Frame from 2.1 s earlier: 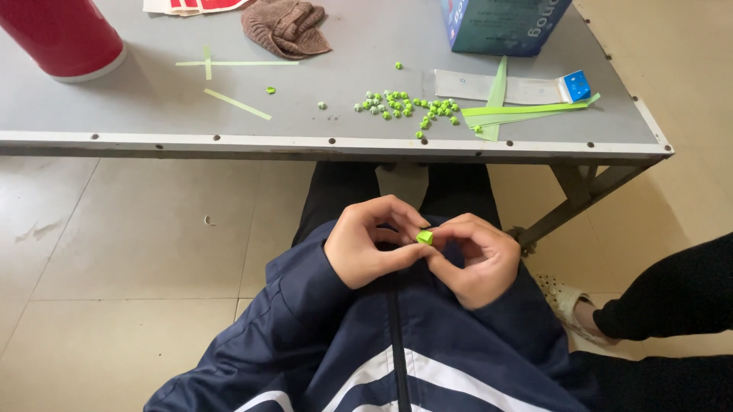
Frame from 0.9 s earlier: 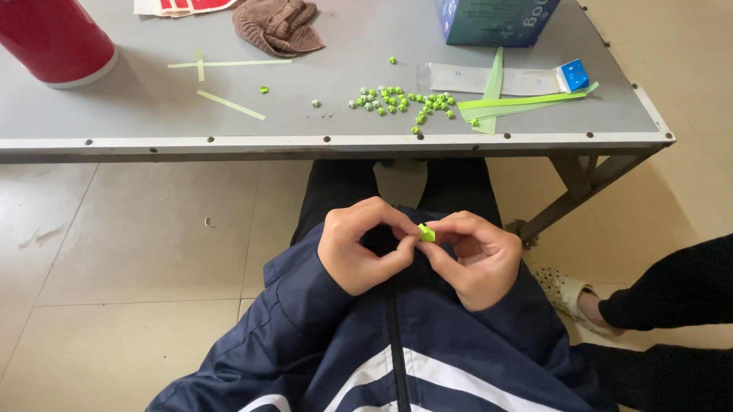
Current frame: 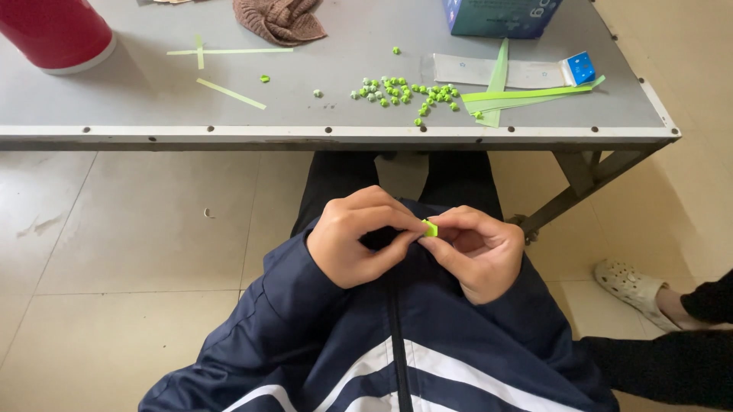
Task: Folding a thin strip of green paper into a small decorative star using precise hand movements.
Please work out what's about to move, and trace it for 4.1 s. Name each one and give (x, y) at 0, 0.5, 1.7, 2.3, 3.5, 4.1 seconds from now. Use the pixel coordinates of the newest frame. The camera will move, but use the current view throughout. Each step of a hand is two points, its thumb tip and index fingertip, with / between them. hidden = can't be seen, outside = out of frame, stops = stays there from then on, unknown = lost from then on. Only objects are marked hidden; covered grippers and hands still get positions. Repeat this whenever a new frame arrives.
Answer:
small green paper star: (429, 229) (428, 239) (424, 244) (422, 247) stops
left hand: (416, 232)/(425, 231) (423, 246)/(421, 225) (420, 254)/(415, 233) (418, 256)/(414, 237) (413, 252)/(411, 239) (414, 258)/(410, 243)
right hand: (421, 242)/(433, 223) (418, 254)/(430, 234) (419, 262)/(425, 241) (418, 264)/(424, 240) (408, 264)/(419, 243) (408, 265)/(422, 243)

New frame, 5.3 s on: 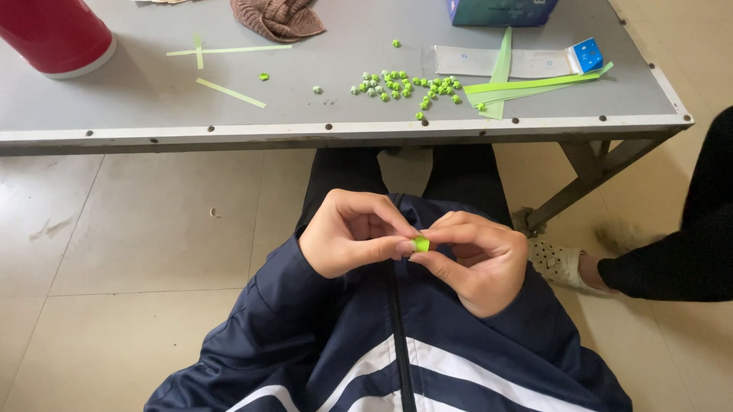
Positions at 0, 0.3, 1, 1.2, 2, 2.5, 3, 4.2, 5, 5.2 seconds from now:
small green paper star: (420, 244) (420, 241) (420, 239) (421, 239) (418, 225) (421, 228) (418, 235) stops
left hand: (414, 248)/(417, 233) (416, 247)/(415, 230) (414, 240)/(416, 213) (412, 240)/(416, 218) (414, 224)/(413, 218) (420, 231)/(417, 221) (428, 256)/(430, 222) (422, 244)/(422, 229) (428, 242)/(432, 224) (428, 248)/(432, 218)
right hand: (408, 259)/(424, 236) (409, 257)/(424, 234) (405, 251)/(422, 231) (407, 250)/(424, 230) (429, 230)/(426, 221) (432, 230)/(425, 233) (426, 238)/(424, 238) (427, 237)/(426, 241) (430, 235)/(426, 238) (432, 231)/(424, 231)

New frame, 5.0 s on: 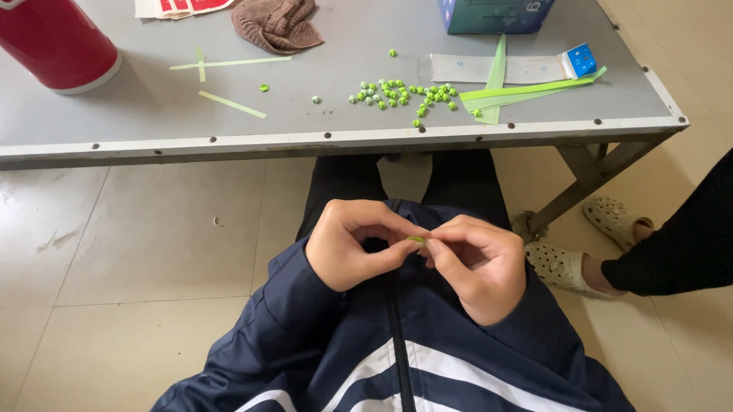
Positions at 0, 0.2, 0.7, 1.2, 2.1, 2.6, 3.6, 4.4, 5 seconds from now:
small green paper star: (417, 239) (416, 241) (417, 237) (425, 229) (428, 229) (427, 221) (415, 202) (402, 191) (412, 198)
left hand: (424, 249)/(429, 230) (425, 254)/(428, 225) (422, 245)/(424, 226) (421, 230)/(423, 219) (424, 229)/(424, 224) (422, 222)/(423, 214) (416, 206)/(415, 197) (399, 190)/(391, 177) (414, 198)/(408, 179)
right hand: (427, 241)/(423, 244) (429, 237)/(422, 237) (429, 233)/(426, 234) (435, 225)/(429, 227) (436, 228)/(432, 229) (437, 224)/(431, 223) (471, 150)/(469, 153) (422, 188)/(423, 168) (406, 201)/(408, 187)

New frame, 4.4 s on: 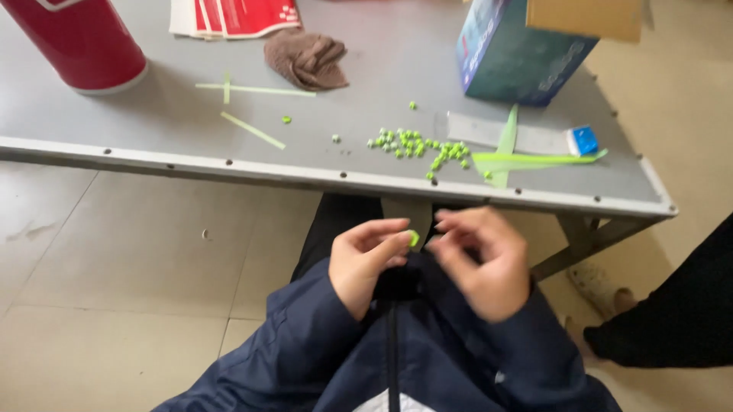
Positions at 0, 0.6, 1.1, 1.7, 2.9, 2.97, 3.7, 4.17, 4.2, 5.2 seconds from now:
small green paper star: (412, 238) (428, 251) (435, 264) (435, 263) (433, 270) (433, 272) (447, 285) stops
left hand: (411, 237)/(402, 222) (428, 251)/(423, 230) (425, 259)/(425, 255) (423, 256)/(424, 255) (422, 259)/(421, 263) (423, 261)/(421, 264) (429, 274)/(427, 272) (435, 277)/(434, 279) (435, 277)/(433, 279) (441, 288)/(438, 287)
right hand: (434, 240)/(438, 221) (422, 254)/(427, 242) (427, 267)/(435, 254) (427, 267)/(437, 252) (423, 275)/(431, 259) (424, 280)/(432, 262) (440, 299)/(447, 277) (439, 296)/(446, 278) (439, 296)/(446, 277) (437, 303)/(445, 277)

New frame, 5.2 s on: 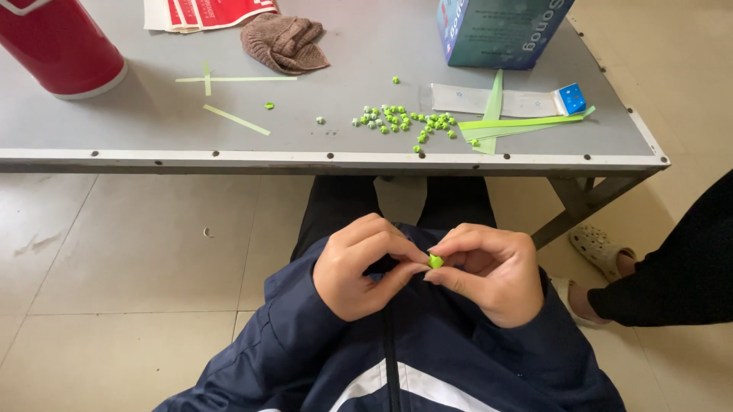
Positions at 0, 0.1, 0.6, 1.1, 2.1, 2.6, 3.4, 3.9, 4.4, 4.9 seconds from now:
small green paper star: (435, 261) (435, 262) (433, 260) (431, 267) (431, 264) (421, 254) hidden hidden hidden hidden
bright green paper strip: hidden hidden hidden hidden hidden hidden (497, 140) (500, 136) (504, 127) (551, 145)
left hand: (426, 260)/(423, 260) (426, 261)/(423, 260) (421, 256)/(421, 256) (420, 263)/(418, 262) (421, 260)/(421, 263) (423, 260)/(423, 254) (407, 139)/(402, 126) (447, 158)/(446, 149) (462, 150)/(461, 152) (543, 148)/(550, 126)
right hand: (426, 278)/(432, 252) (426, 278)/(433, 255) (421, 273)/(431, 253) (427, 281)/(425, 258) (421, 278)/(430, 259) (415, 259)/(422, 253) (503, 152)/(509, 137) (508, 145)/(512, 131) (518, 132)/(520, 127) (552, 140)/(557, 135)

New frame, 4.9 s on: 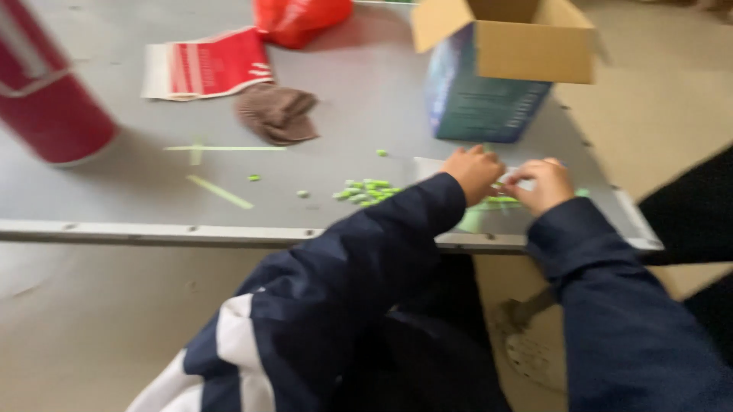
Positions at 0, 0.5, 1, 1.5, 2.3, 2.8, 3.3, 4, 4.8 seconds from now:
bright green paper strip: (502, 192) (493, 168) (470, 189) (428, 272) (349, 388) (323, 282) (362, 300) (378, 331) (411, 339)
left hand: (494, 196)/(496, 175) (465, 156)/(459, 154) (451, 202)/(448, 198) (394, 323)/(396, 324) (379, 344)/(393, 350) (360, 301)/(379, 294) (371, 306)/(384, 307) (369, 351)/(367, 365) (373, 362)/(369, 361)
right hand: (502, 187)/(506, 182) (528, 192)/(535, 186) (504, 198)/(481, 189) (437, 257)/(424, 251) (397, 305)/(398, 320) (402, 310)/(398, 302) (413, 299)/(409, 294) (389, 333)/(386, 321) (387, 341)/(387, 340)

